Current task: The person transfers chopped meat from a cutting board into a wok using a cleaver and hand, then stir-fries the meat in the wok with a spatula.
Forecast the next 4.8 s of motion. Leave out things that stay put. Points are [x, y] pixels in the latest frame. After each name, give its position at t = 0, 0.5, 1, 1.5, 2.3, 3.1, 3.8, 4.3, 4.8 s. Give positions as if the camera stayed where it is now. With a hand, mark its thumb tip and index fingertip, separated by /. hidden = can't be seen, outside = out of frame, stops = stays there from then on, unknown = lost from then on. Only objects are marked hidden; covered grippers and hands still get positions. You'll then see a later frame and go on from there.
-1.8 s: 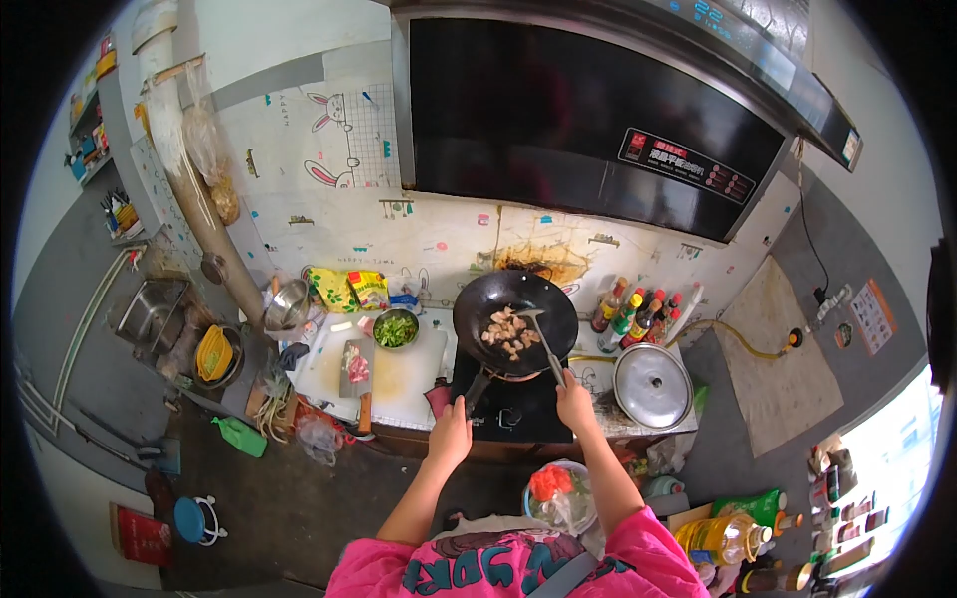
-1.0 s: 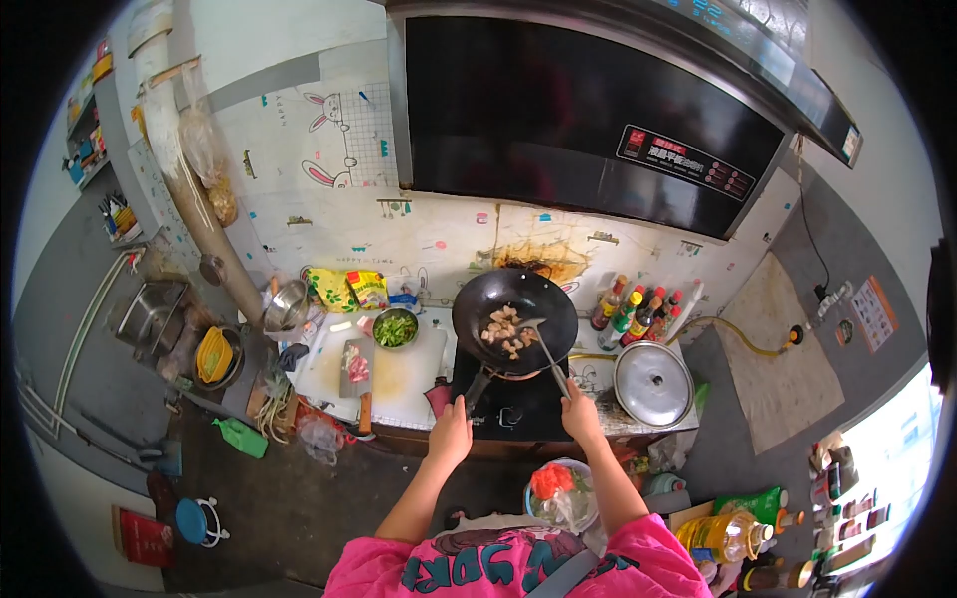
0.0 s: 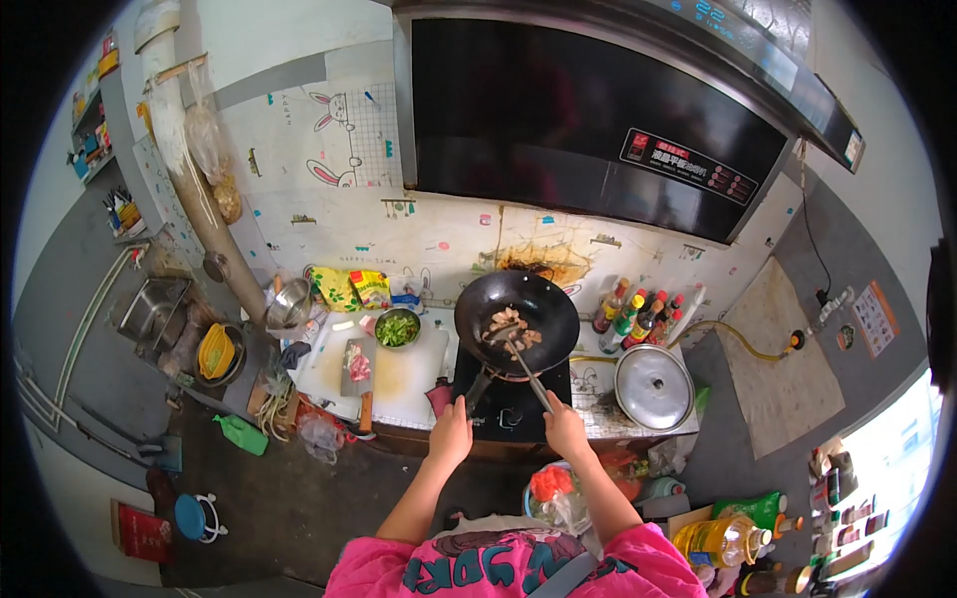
right hand: [547, 415]/[551, 392] [551, 412]/[555, 389] [550, 415]/[553, 392] [553, 413]/[558, 389] [552, 390]/[543, 396] [554, 394]/[550, 404] [557, 390]/[543, 390] [537, 395]/[536, 395] [550, 398]/[545, 392]

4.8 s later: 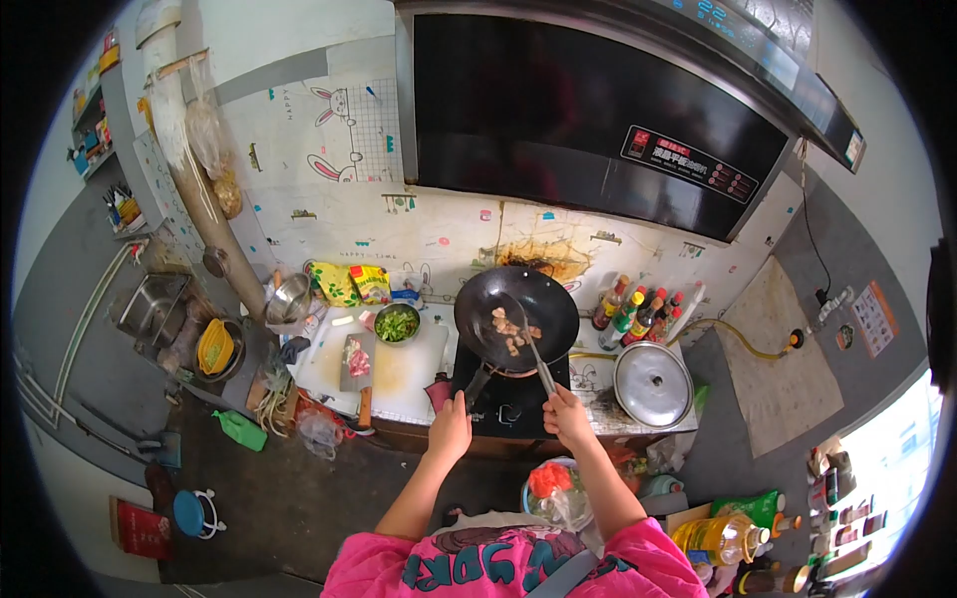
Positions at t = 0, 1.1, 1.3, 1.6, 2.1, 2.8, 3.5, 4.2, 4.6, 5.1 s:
metal spatula: [534, 348] [530, 349] [528, 354] [529, 349] [546, 331] [546, 330] [525, 335] [516, 356] [515, 354] [561, 365]
right hand: [550, 394]/[544, 388] [549, 397]/[545, 385] [544, 402]/[541, 390] [549, 395]/[548, 382] [562, 357]/[561, 362] [562, 355]/[559, 361] [549, 370]/[547, 372] [540, 403]/[536, 388] [531, 395]/[530, 378] [580, 410]/[586, 389]

